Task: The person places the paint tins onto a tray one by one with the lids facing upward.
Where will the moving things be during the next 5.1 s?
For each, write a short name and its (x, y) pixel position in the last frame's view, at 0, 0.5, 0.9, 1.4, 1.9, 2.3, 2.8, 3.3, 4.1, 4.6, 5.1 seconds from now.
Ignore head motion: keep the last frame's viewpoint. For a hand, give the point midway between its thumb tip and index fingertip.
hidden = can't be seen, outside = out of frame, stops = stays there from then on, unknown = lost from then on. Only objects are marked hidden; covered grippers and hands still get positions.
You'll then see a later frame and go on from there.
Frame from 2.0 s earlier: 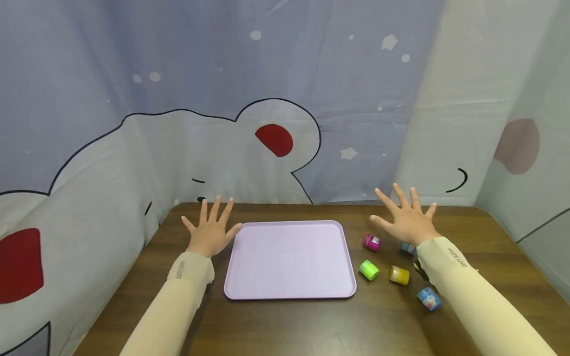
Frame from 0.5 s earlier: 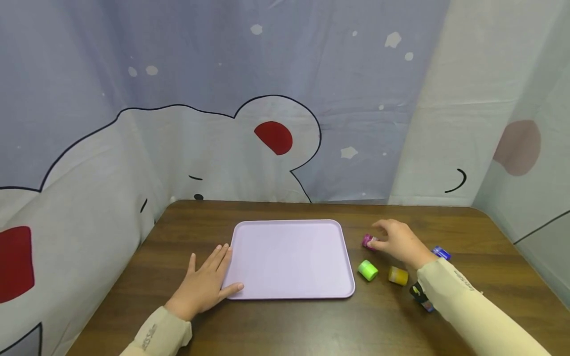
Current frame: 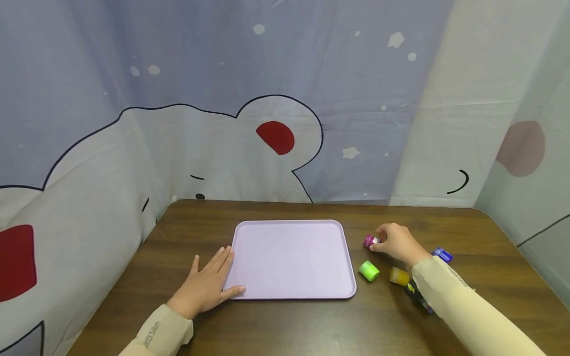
magenta paint tin: (371, 242) (371, 243) (369, 241) (370, 236) (356, 226) (340, 228) (317, 231) (291, 236) (264, 242) (259, 242) (259, 244)
right hand: (369, 241) (368, 244) (366, 243) (364, 236) (351, 226) (335, 227) (312, 231) (284, 236) (259, 244) (254, 243) (254, 244)

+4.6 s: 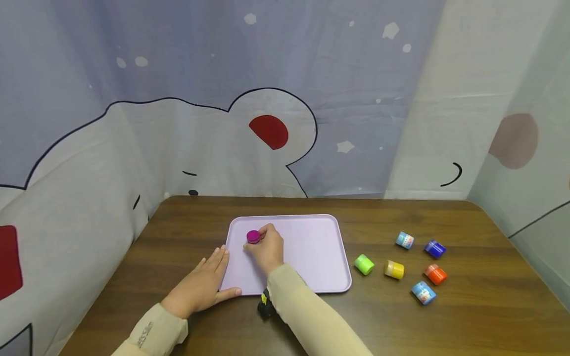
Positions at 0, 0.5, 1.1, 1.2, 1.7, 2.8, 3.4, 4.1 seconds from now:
lime green paint tin: (364, 264) (364, 264) (364, 264) (364, 264) (364, 264) (363, 262) (362, 262) (354, 253)
right hand: (249, 240) (248, 240) (257, 237) (265, 237) (301, 243) (356, 262) (356, 261) (347, 247)

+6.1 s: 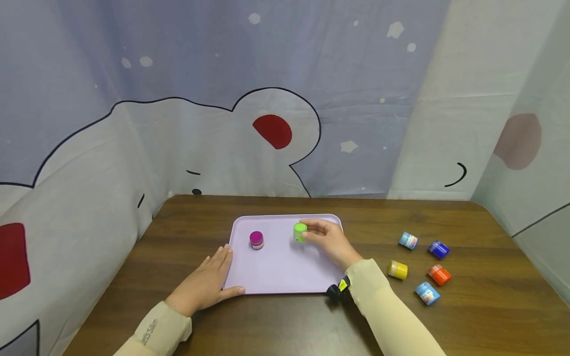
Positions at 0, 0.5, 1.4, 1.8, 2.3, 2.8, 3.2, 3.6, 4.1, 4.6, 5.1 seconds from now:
lime green paint tin: (300, 232) (290, 231) (274, 239) stops
right hand: (298, 227) (288, 226) (271, 235) (273, 234) (280, 232) (296, 241) (304, 247) (332, 248) (359, 248) (377, 258) (384, 265)

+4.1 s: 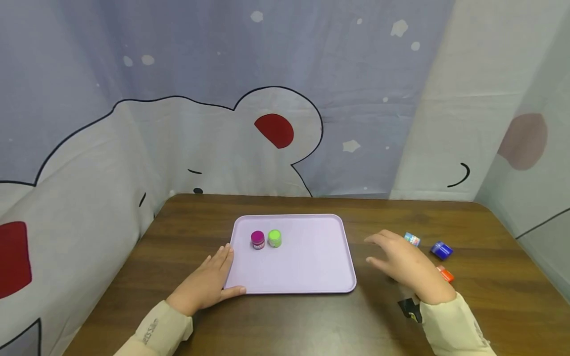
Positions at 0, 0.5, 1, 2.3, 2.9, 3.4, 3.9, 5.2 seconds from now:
yellow paint tin: (400, 270) (400, 269) (399, 268) (385, 260) (369, 248) (354, 243) (335, 238) (302, 228)
right hand: (361, 249) (379, 259) (386, 266) (378, 256) (365, 245) (351, 241) (332, 236) (299, 227)

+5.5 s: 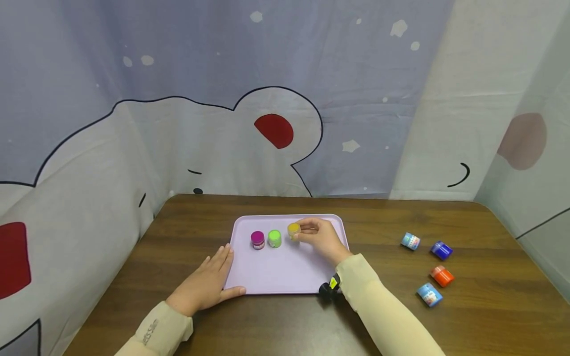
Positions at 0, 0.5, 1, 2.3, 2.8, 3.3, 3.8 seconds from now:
right hand: (292, 230) (288, 235) (289, 236) (334, 241) (363, 256) (398, 272) (418, 283)

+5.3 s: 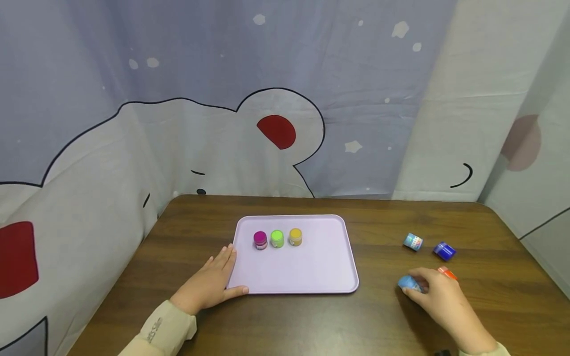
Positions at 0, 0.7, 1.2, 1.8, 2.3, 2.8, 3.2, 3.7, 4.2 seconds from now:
sky blue paint tin: (409, 285) (389, 267) (369, 254) (345, 242) (332, 235) (320, 233) (316, 236) stops
right hand: (401, 281) (382, 263) (364, 250) (342, 239) (329, 233) (316, 230) stops

